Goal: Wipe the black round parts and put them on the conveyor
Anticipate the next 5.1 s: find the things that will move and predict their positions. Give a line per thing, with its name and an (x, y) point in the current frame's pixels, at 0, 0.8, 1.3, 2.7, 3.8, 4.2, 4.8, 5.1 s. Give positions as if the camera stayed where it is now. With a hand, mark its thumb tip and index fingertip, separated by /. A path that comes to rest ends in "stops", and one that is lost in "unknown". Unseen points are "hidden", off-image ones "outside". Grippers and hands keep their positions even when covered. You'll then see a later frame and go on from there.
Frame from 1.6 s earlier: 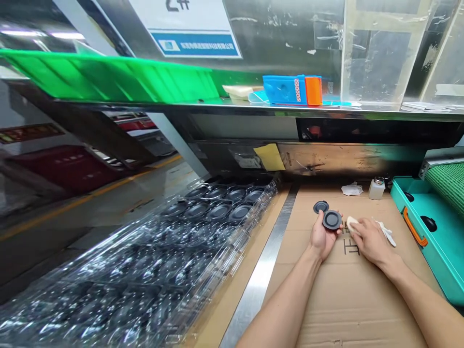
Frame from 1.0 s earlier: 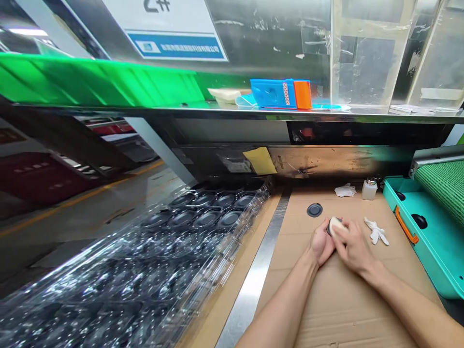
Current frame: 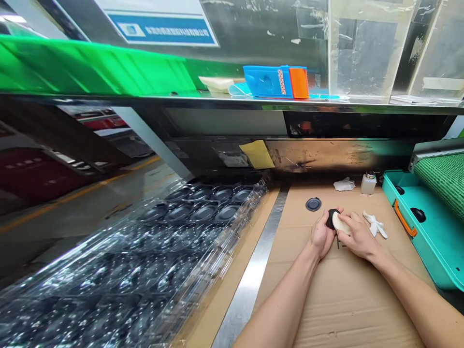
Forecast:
black round plastic cap: (331, 218) (326, 217) (324, 214) (343, 235) (345, 240) stops
cream half-round sponge: (339, 222) (355, 219) (348, 222) stops
small white cloth: (375, 224) (375, 224) (367, 216) (353, 224) (353, 229) stops
left hand: (326, 210)/(336, 209) (321, 210)/(328, 206) (314, 206)/(334, 208) (340, 218)/(352, 236) (344, 220)/(353, 241) (343, 219)/(351, 240) (343, 218)/(351, 240) (343, 220)/(352, 246)
right hand: (339, 233)/(332, 220) (350, 224)/(348, 214) (367, 216)/(368, 219) (355, 227)/(351, 232) (350, 231)/(348, 236) (351, 231)/(349, 237) (345, 228)/(346, 234) (347, 230)/(347, 237)

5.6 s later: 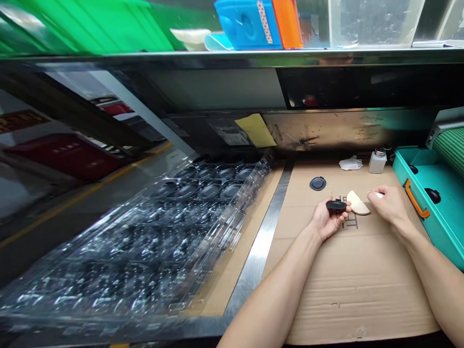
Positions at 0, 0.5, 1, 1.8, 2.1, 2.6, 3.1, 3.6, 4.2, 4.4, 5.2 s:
black round plastic cap: (336, 206) (338, 204) (333, 200) (335, 202) (328, 198) (331, 200) (341, 205) (340, 204) (332, 196) (336, 193) (344, 202)
cream half-round sponge: (357, 203) (357, 203) (345, 195) (364, 193) (363, 199) (352, 199) (353, 197) (355, 189) (361, 195) stops
small white cloth: (378, 195) (389, 202) (400, 209) stops
left hand: (334, 198)/(349, 203) (330, 193)/(347, 199) (329, 192)/(336, 189) (328, 191)/(339, 190) (318, 190)/(332, 185) (324, 190)/(334, 186) (335, 193)/(346, 194) (333, 194)/(344, 193) (325, 189)/(337, 186) (339, 194)/(333, 185) (360, 211)/(336, 182)
right hand: (372, 195)/(370, 199) (369, 194)/(370, 188) (344, 206)/(340, 197) (357, 200)/(355, 197) (359, 205)/(363, 191) (353, 199)/(351, 191) (352, 202)/(348, 196) (354, 195)/(356, 188) (363, 196)/(364, 192) stops

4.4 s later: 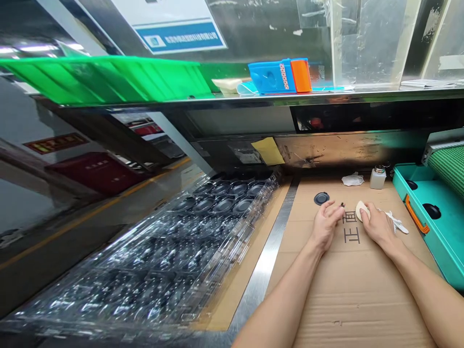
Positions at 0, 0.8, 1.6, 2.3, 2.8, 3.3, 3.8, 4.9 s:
black round plastic cap: (338, 208) (345, 217) (333, 215) (343, 222) (347, 225) (348, 225) (346, 224) (331, 222)
small white cloth: (397, 222) (397, 222) (397, 222) (344, 216) (353, 219) (355, 218) (352, 216) (394, 225)
left hand: (340, 209)/(335, 200) (360, 226)/(338, 198) (327, 204)/(341, 204) (337, 206)/(353, 216) (342, 209)/(355, 221) (344, 210)/(356, 218) (343, 210)/(352, 221) (333, 204)/(332, 218)
right hand: (363, 210)/(365, 207) (363, 211)/(365, 208) (362, 209)/(362, 212) (348, 220)/(345, 220) (352, 217)/(352, 219) (353, 215)/(353, 221) (350, 216)/(348, 221) (356, 221)/(357, 215)

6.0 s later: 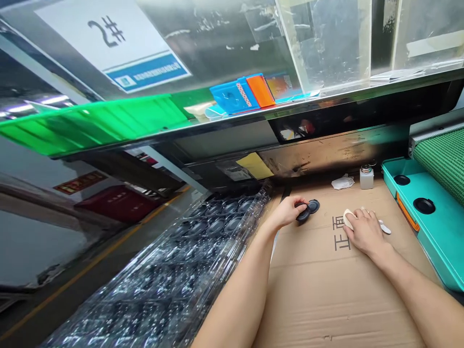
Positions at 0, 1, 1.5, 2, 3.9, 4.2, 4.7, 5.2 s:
black round plastic cap: (303, 214) (312, 204) (308, 203) (303, 203) stops
black round plastic cap: hidden hidden outside (439, 166) (330, 223) (325, 224) (321, 218) (316, 218)
cream half-round sponge: (348, 218) (347, 219) (342, 228) hidden (330, 235) (320, 229) (335, 225) (326, 243)
small white cloth: (384, 227) (384, 227) (384, 227) (384, 227) (384, 227) (384, 227) (384, 227) (354, 211)
left hand: (308, 206)/(309, 205) (316, 207)/(311, 194) (388, 167)/(384, 155) (451, 152)/(430, 156) (323, 214)/(331, 211) (323, 214)/(331, 211) (311, 211)/(319, 208) (308, 212)/(315, 205)
right hand: (346, 225)/(348, 219) (346, 225)/(348, 219) (333, 240)/(337, 231) (340, 238)/(338, 230) (342, 240)/(333, 230) (330, 232)/(326, 217) (341, 227)/(340, 214) (358, 214)/(356, 214)

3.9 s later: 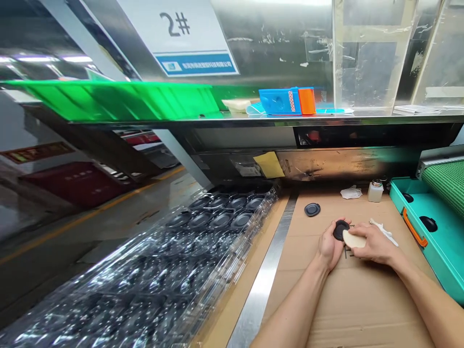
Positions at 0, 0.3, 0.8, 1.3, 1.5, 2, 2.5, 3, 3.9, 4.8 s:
black round plastic cap: (341, 230) (336, 231) (331, 225) (328, 224) (339, 227) (340, 228) (334, 226) (344, 230) (340, 229) (324, 222)
cream half-round sponge: (353, 239) (344, 232) (355, 231) (349, 246) stops
small white cloth: (384, 231) (384, 231) (384, 231) (365, 221) (342, 229) (343, 232) (348, 226) (340, 235) (356, 224) (372, 233)
left hand: (336, 220)/(343, 219) (335, 220)/(344, 218) (323, 217)/(332, 215) (323, 217)/(330, 211) (333, 221)/(341, 213) (335, 222)/(342, 214) (327, 219)/(335, 212) (337, 222)/(347, 218) (332, 221)/(341, 219) (317, 218)/(322, 212)
right hand: (353, 248)/(345, 237) (343, 239)/(339, 223) (351, 235)/(351, 223) (368, 225)/(365, 225) (348, 235)/(342, 231) (348, 239)/(341, 234) (353, 232)/(348, 225) (347, 235)/(343, 234) (360, 226)/(359, 229) (345, 250)/(341, 238)

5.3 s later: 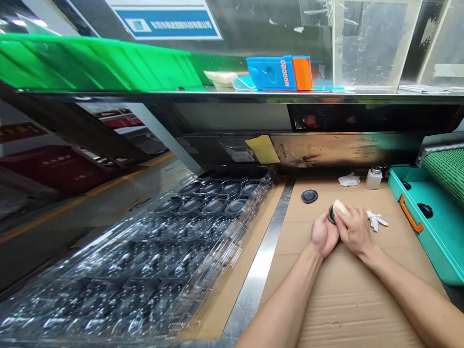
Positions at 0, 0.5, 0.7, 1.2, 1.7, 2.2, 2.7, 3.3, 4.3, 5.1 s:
black round plastic cap: (332, 215) (323, 212) (319, 215) (339, 231) (340, 234) (324, 218) (321, 215) (328, 215) (339, 221) (345, 228)
cream half-round sponge: (340, 209) (341, 226) (344, 232) (344, 232) (344, 232) (344, 232) (341, 222) (344, 235) (344, 235) hidden
small white cloth: (376, 219) (376, 219) (361, 214) (337, 219) (339, 219) (364, 213) (379, 223) (367, 215) (376, 165) (350, 220)
left hand: (331, 208)/(340, 203) (319, 201)/(324, 200) (310, 200)/(326, 208) (335, 211)/(346, 229) (337, 214)/(349, 230) (321, 212)/(335, 211) (315, 209)/(331, 208) (319, 203)/(335, 211) (327, 204)/(344, 210) (338, 210)/(354, 228)
right hand: (337, 222)/(331, 211) (341, 225)/(339, 216) (361, 215)/(361, 209) (345, 222)/(340, 220) (344, 223)/(344, 229) (363, 211)/(362, 214) (344, 230)/(341, 219) (365, 215)/(366, 214) (378, 161)/(378, 163) (349, 221)/(348, 222)

